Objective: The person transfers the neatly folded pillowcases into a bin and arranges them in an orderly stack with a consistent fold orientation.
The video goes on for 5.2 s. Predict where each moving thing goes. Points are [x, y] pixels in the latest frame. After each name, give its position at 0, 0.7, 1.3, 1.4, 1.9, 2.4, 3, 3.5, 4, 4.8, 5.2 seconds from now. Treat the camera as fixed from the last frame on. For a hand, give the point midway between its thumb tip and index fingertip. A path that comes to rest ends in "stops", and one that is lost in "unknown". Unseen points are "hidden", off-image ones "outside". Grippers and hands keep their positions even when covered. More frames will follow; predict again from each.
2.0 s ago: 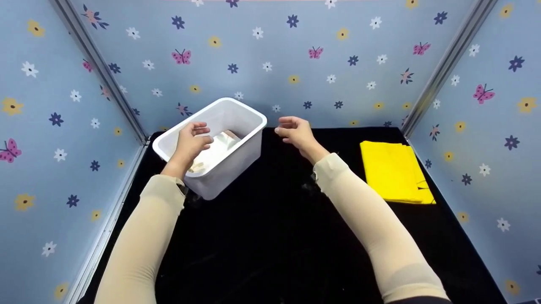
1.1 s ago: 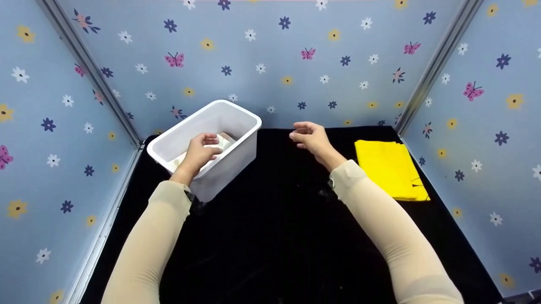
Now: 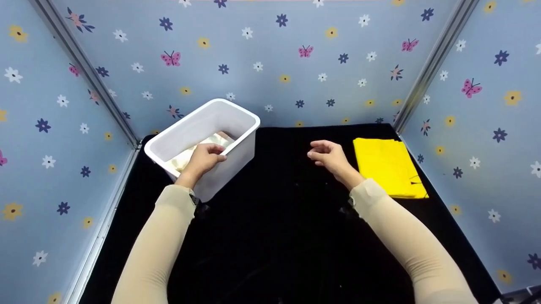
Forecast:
right hand: [303, 146] [320, 162] [330, 167] [333, 168] [346, 170] [356, 175] [360, 182] [361, 185] [363, 184] [369, 183] [373, 178]

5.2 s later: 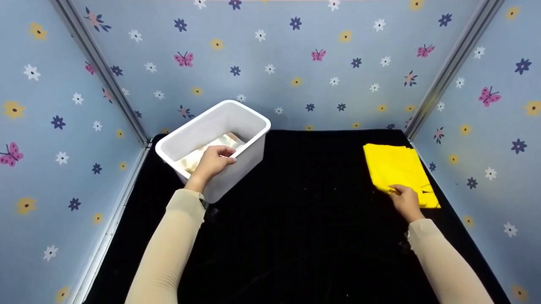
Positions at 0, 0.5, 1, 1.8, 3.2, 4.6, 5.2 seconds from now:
folded yellow printed pillowcase: [400, 172] [401, 167] [394, 160] [386, 161] [364, 165] [330, 173] [330, 176]
left hand: [230, 153] [230, 153] [230, 153] [230, 153] [258, 153] [283, 168] [287, 172]
right hand: [383, 186] [392, 173] [395, 163] [387, 151] [365, 142] [340, 145] [349, 141]

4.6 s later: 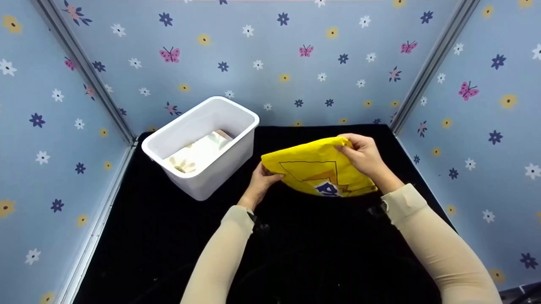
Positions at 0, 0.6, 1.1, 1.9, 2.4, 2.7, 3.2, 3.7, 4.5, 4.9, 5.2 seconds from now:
folded yellow printed pillowcase: [320, 167] [320, 170] [314, 173] [302, 183] [291, 180] [288, 177] [281, 173] [272, 167] [264, 157] [256, 155] [247, 153]
left hand: [274, 163] [277, 167] [271, 162] [264, 156] [258, 150] [253, 146] [243, 143] [233, 138] [218, 134] [208, 134] [200, 131]
right hand: [329, 139] [337, 135] [342, 138] [328, 164] [312, 180] [308, 176] [306, 166] [300, 164] [294, 146] [287, 138] [278, 133]

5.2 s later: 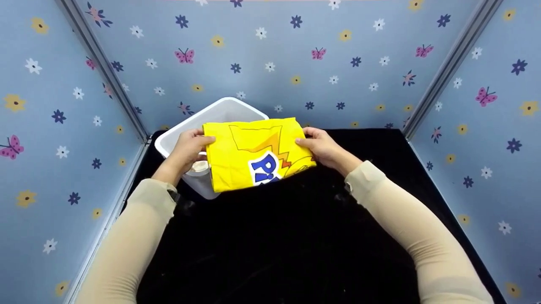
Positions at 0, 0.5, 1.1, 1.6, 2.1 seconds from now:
folded yellow printed pillowcase: [256, 154] [239, 153] [227, 147] [222, 140] [217, 126]
left hand: [211, 131] [195, 128] [181, 128] [178, 126] [169, 119]
right hand: [288, 135] [269, 139] [264, 129] [259, 118] [257, 107]

